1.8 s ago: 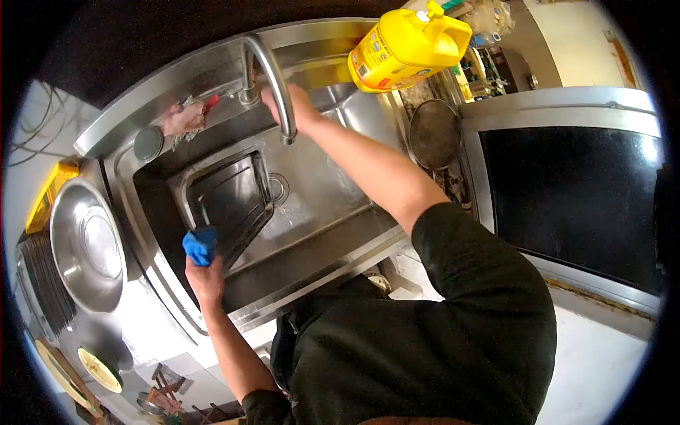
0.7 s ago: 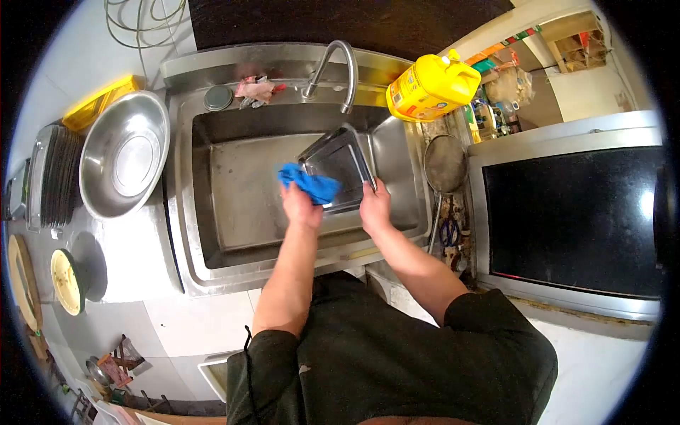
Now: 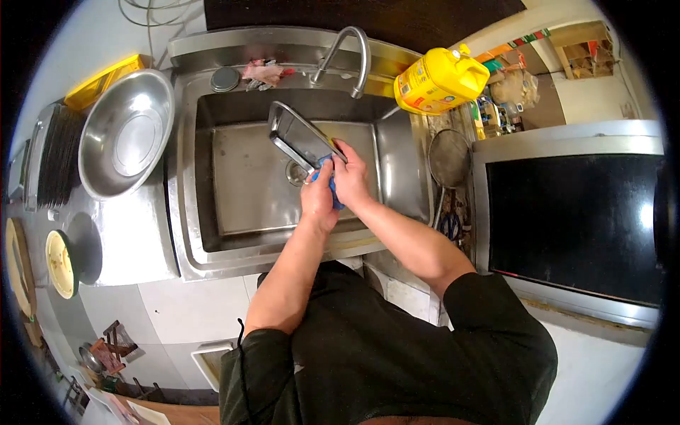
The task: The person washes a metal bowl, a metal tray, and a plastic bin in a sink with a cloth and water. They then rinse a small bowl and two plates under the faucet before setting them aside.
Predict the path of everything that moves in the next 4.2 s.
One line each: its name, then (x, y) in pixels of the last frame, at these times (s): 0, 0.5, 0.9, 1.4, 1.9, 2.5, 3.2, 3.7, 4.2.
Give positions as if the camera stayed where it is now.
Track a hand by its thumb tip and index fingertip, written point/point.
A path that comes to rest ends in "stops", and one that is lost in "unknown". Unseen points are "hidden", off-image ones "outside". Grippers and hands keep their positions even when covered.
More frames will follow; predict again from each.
rectangular metal tray: (304, 138) (260, 139) (251, 140) (253, 136) (310, 103) (321, 107) (27, 156) (33, 166) (33, 166)
blue cloth: (330, 181) (302, 176) (280, 174) (288, 182) (250, 210) (241, 213) (200, 222) (164, 223) (201, 175)
left hand: (325, 162)/(333, 162) (293, 163)/(296, 154) (284, 158)/(293, 159) (271, 164)/(278, 172) (234, 194)/(242, 202) (224, 198)/(232, 205) (172, 217)/(188, 213) (134, 212)/(153, 211) (154, 179)/(177, 164)
right hand: (336, 154)/(337, 140) (299, 146)/(295, 130) (291, 154)/(283, 139) (304, 143)/(286, 126) (367, 109)/(367, 99) (368, 105)/(367, 92) unknown

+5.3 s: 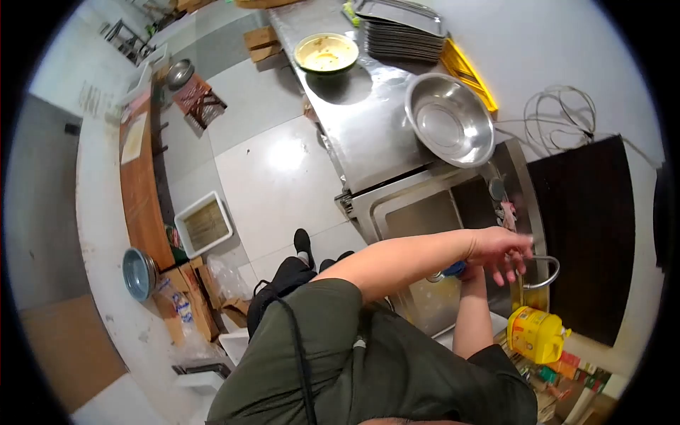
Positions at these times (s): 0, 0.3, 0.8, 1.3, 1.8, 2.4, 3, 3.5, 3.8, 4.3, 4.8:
blue cloth: (455, 269) (442, 262) (452, 204) (390, 144) (384, 125) stops
green and cream bowl with food specks: (326, 53) (326, 53) (326, 53) (326, 53) (326, 53) (329, 56) (338, 64) (375, 120) (379, 128) (385, 139) (385, 157)
white plastic bin: (236, 346) (236, 346) (236, 346) (236, 346) (236, 346) (236, 346) (236, 346) (236, 346) (266, 379) (273, 370) (259, 363)
left hand: (530, 238)/(528, 259) (455, 245)/(446, 231) (308, 210)/(317, 198) (209, 148)/(213, 149) (246, 105)/(246, 109) (308, 66)/(315, 72) (315, 69)/(324, 77) (346, 121)/(354, 129) (354, 170)/(360, 173) (364, 150)/(365, 150) (364, 160)/(360, 179)
right hand: (463, 242)/(450, 240) (442, 240)/(435, 245) (427, 172)/(425, 180) (390, 127)/(387, 133) (389, 134)/(402, 132) (397, 210)/(401, 214) (316, 287)/(311, 291) (251, 307)/(254, 319) (257, 327)/(253, 329) (256, 338)/(258, 334) (225, 346)/(227, 345)

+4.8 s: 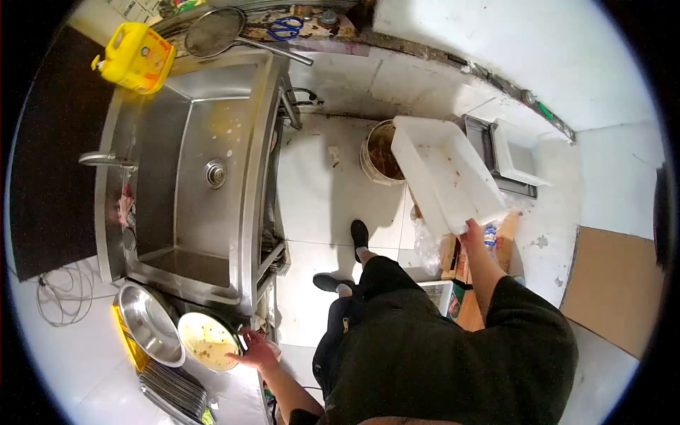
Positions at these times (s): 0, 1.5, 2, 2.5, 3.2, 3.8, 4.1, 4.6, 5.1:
green and cream bowl with food specks: (209, 341) (209, 340) (208, 340) (205, 338) (207, 339) (198, 337) (192, 334) (151, 209) (155, 178)
white plastic bin: (446, 175) (176, 161) (199, 167) (199, 184) (181, 180) stops
metal faucet handle: hidden hidden (131, 146) (124, 149) (114, 152) (118, 155) (115, 152) (120, 150) (113, 152)
left hand: (226, 352)/(238, 329) (230, 352)/(231, 337) (229, 349)/(230, 336) (224, 344)/(226, 335) (228, 344)/(237, 335) (224, 348)/(227, 343) (216, 348)/(224, 348) (165, 238)/(172, 235) (174, 198)/(179, 195)
right hand: (466, 219)/(464, 216) (190, 99)/(198, 98) (204, 97)/(213, 97) (195, 116)/(200, 113) (107, 160)/(115, 155) (115, 159)/(118, 155) (112, 161)/(117, 158) (123, 149)/(127, 150) (153, 154)/(159, 158)

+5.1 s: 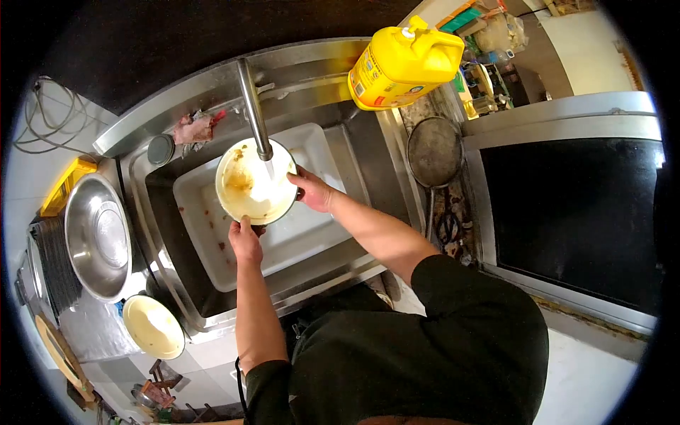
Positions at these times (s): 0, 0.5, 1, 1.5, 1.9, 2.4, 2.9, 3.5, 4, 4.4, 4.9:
green and cream bowl with food specks: (256, 181) (238, 162) (302, 195) (253, 202) (263, 177) (282, 181) (269, 192) (320, 110) (357, 168) (372, 191) (382, 191)
green and cream bowl with yellow sauce residue: (153, 326) (153, 326) (153, 326) (153, 326) (153, 326) (153, 326) (153, 326) (153, 327) (195, 261) (281, 188) (281, 209)
left hand: (244, 215)/(249, 214) (245, 242)/(250, 245) (279, 243)/(289, 239) (241, 226)/(233, 220) (245, 200)/(231, 170) (242, 191)/(247, 157) (189, 276)/(202, 274) (170, 330)/(169, 319) (207, 291)/(208, 283) (271, 220)/(282, 215) (260, 232)/(269, 238)
right hand: (286, 174)/(279, 167) (258, 152)/(254, 130) (319, 160)/(315, 182) (290, 175)/(279, 194) (308, 172)/(316, 147) (296, 160)/(272, 144) (276, 187)/(280, 166) (350, 119)/(345, 117) (387, 172)/(383, 168) (397, 189)/(399, 181) (401, 191)/(406, 177)

